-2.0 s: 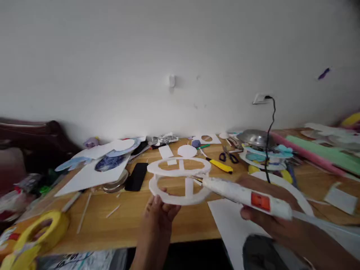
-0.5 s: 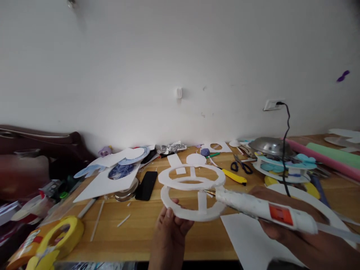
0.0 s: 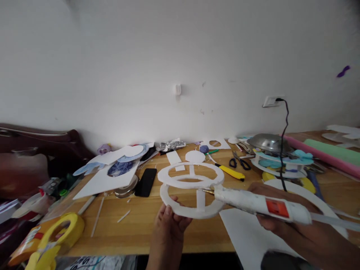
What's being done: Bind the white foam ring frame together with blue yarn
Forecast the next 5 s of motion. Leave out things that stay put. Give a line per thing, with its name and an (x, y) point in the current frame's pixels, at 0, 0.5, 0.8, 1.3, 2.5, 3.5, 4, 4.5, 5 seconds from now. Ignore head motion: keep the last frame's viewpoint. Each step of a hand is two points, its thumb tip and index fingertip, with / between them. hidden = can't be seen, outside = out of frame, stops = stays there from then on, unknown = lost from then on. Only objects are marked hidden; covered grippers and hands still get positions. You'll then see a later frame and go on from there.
white foam double-ring frame: (191, 190) (190, 188) (191, 188) (191, 186) (192, 190) (195, 190) (189, 186) (184, 180) (170, 174)
white hot glue gun: (261, 205) (263, 204) (265, 205) (264, 209) (268, 206) (268, 208) (269, 207) (270, 184) (217, 176)
left hand: (171, 203)/(174, 198) (170, 204)/(173, 197) (171, 205)/(174, 198) (172, 202)/(175, 196) (172, 206)/(175, 198) (174, 205)/(178, 199) (169, 207)/(173, 198) (167, 194)/(170, 190) (161, 190)/(162, 185)
right hand: (256, 219)/(263, 221) (255, 218)/(265, 218) (262, 222)/(266, 223) (264, 228)/(271, 226) (264, 221)/(270, 220) (266, 226)/(270, 222) (265, 226)/(274, 225) (259, 185)/(252, 190) (218, 182)/(219, 179)

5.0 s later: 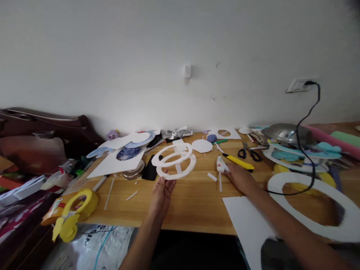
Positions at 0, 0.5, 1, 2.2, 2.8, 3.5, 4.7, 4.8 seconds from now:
white foam double-ring frame: (174, 160) (181, 178) stops
left hand: (166, 175)/(166, 171) (168, 192)/(165, 186) (161, 196)/(161, 188) (174, 207)/(181, 194) (172, 206)/(178, 194) (154, 173)/(157, 166) (156, 179)/(163, 169) (157, 179)/(164, 170)
right hand: (224, 171)/(225, 168) (232, 177)/(232, 166) (228, 207)/(225, 199) (230, 207)/(226, 202) (230, 208)/(226, 202) (203, 160)/(198, 158) (198, 166)/(196, 162) (198, 166)/(195, 162)

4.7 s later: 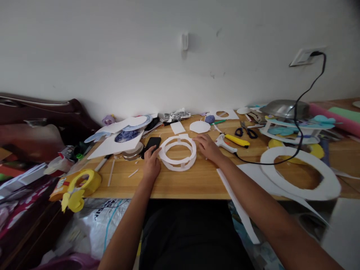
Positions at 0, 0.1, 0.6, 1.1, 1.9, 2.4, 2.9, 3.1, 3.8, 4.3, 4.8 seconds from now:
left hand: (155, 158)/(161, 149) (155, 158)/(162, 150) (155, 158)/(161, 151) (154, 158)/(162, 150) (156, 158)/(162, 150) (157, 159)/(162, 151) (177, 168)/(176, 157) (178, 167)/(176, 156) (173, 166)/(177, 159) stops
right hand: (195, 144)/(193, 141) (195, 144)/(192, 141) (194, 145)/(192, 141) (195, 145)/(191, 141) (194, 145)/(191, 140) (196, 143)/(195, 143) (185, 176)/(182, 171) (188, 180)/(180, 173) (188, 183)/(181, 168) stops

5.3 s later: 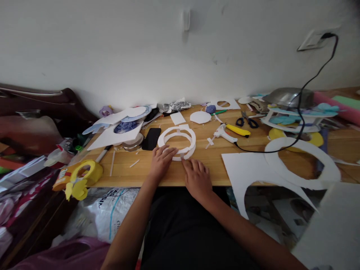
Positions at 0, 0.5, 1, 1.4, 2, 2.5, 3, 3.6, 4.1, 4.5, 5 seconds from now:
left hand: (173, 155)/(178, 150) (172, 156)/(178, 150) (173, 155)/(176, 148) (163, 163)/(164, 162) (166, 165)/(169, 158) (165, 165)/(169, 159) (167, 166)/(171, 157) (166, 166)/(169, 159) (167, 167)/(172, 159) (169, 168)/(172, 162) (167, 167)/(171, 162)
right hand: (188, 173)/(183, 157) (188, 173)/(183, 157) (189, 172)/(188, 161) (204, 188)/(198, 177) (200, 157)/(197, 156) (192, 161)/(192, 157) (253, 206)/(236, 182) (251, 186)/(238, 173) (260, 183)/(237, 166) (247, 182)/(239, 173) (265, 192)/(244, 177)

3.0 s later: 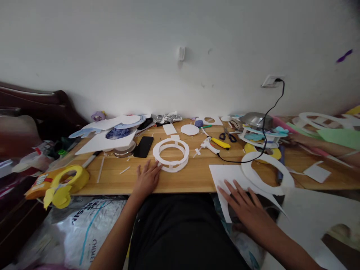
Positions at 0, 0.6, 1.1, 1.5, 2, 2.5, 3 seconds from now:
white foam sheet with large curved cutout: (233, 178) (233, 178) (227, 178) (227, 178) (228, 180) (238, 160) (266, 170)
right hand: (234, 211)/(219, 188) (232, 193)/(222, 181) (239, 190)/(221, 175) (229, 190)/(223, 181) (243, 198)/(226, 185) (245, 167)/(243, 165) (275, 175)/(277, 173)

